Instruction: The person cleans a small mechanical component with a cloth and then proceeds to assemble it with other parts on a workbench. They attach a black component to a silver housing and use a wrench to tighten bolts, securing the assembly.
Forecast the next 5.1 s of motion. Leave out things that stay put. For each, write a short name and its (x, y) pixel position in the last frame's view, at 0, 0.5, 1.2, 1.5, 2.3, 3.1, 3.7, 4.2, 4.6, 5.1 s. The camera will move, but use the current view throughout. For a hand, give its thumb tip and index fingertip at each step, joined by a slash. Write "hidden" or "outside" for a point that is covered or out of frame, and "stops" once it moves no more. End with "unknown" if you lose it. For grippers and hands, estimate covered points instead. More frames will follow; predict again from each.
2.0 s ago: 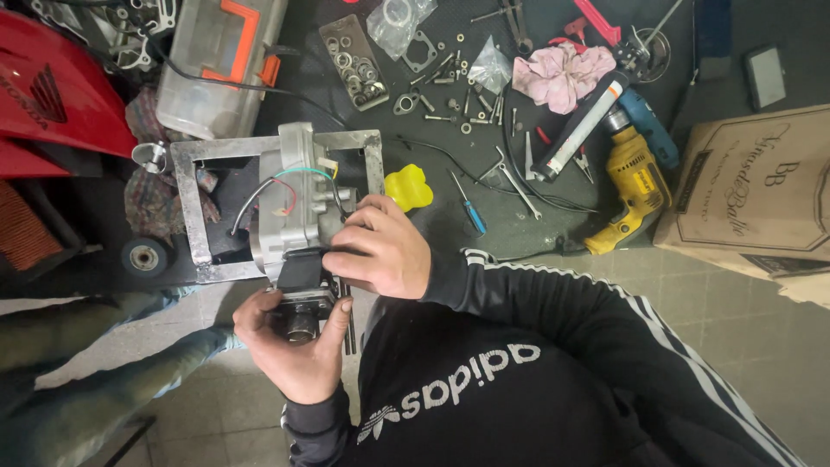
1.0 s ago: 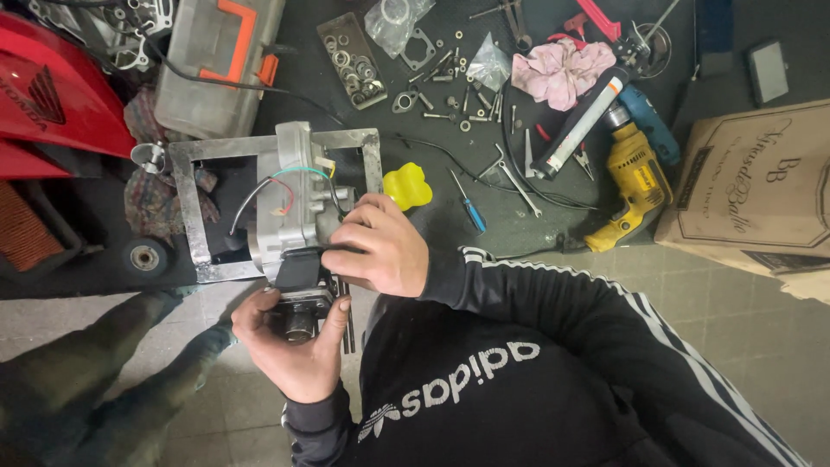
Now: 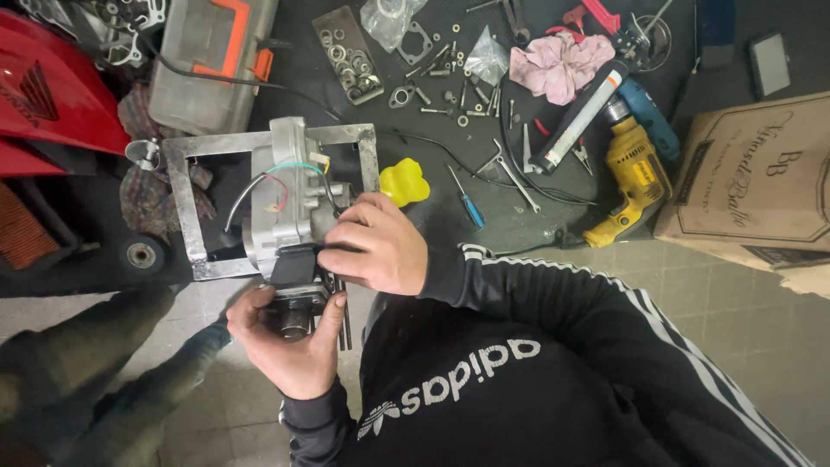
right hand: (346, 276)/(325, 260) (344, 272)/(326, 258) (342, 272)/(326, 256) (342, 271)/(327, 258) (342, 271)/(325, 254) (337, 258)/(336, 221) (336, 260)/(338, 220) (334, 260)/(336, 227) (331, 265)/(334, 252) (338, 265)/(327, 249)

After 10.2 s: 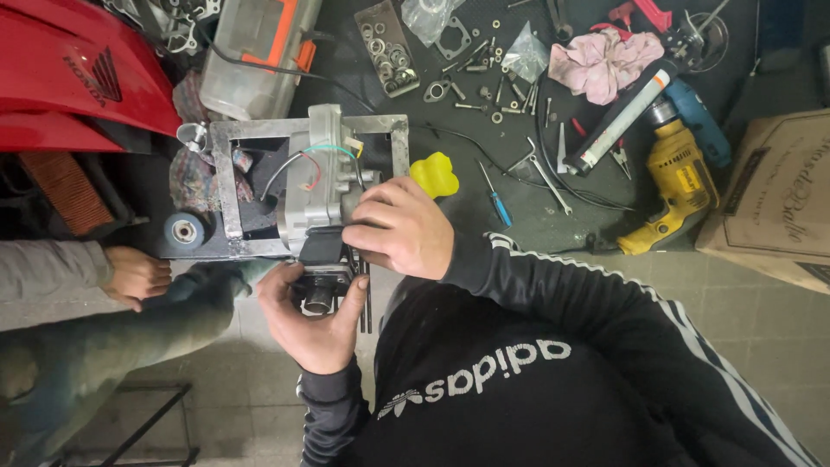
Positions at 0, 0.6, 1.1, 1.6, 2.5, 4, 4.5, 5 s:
small plastic bag of parts: (524, 54) (524, 54) (524, 54) (539, 45) outside hidden hidden hidden
pink cloth: (602, 65) (602, 65) (602, 65) (602, 65) (602, 65) (615, 49) (628, 39) (628, 39)
right hand: (363, 254)/(347, 236) (363, 256)/(350, 237) (366, 252)/(353, 236) (534, 68)/(553, 40) (581, 13)/(592, 3) (587, 78)/(581, 54) (574, 117)/(554, 101) (525, 109)/(508, 74)

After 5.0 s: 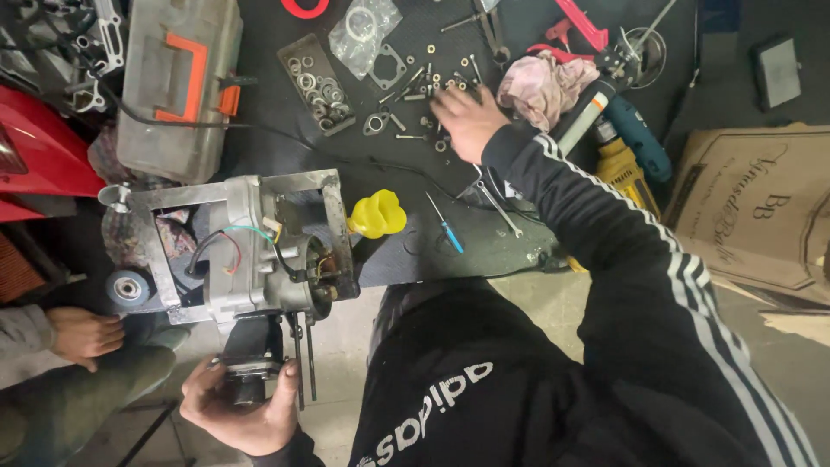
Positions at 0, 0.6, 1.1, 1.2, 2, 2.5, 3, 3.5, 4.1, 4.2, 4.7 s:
black intake component with metal flange: (252, 361) (250, 358) (246, 353) (245, 355) (236, 358) (240, 355) (237, 363) (235, 363) (236, 367) (239, 365) (251, 363)
yellow plastic bottle: (377, 215) (377, 215) (377, 215) (377, 215) (377, 215) (377, 215) (359, 243) (351, 229) stops
left hand: (294, 369)/(219, 377) (295, 367)/(218, 376) (293, 364)/(213, 369) (292, 363)/(210, 370) (282, 365)/(201, 372) (284, 362)/(208, 368) (280, 368)/(203, 376) (279, 369)/(203, 378) (279, 368)/(201, 378) (282, 368)/(203, 377) (292, 367)/(216, 374)
right hand: (460, 136)/(438, 102) (421, 149)/(402, 110) (393, 24)/(380, 1) (385, 20)/(375, 5) (388, 183)/(391, 131) (392, 155)/(357, 132) (372, 267)/(349, 222) (387, 275)/(372, 235) (399, 178)/(422, 128) (394, 188)/(414, 137) (398, 252)/(388, 217)

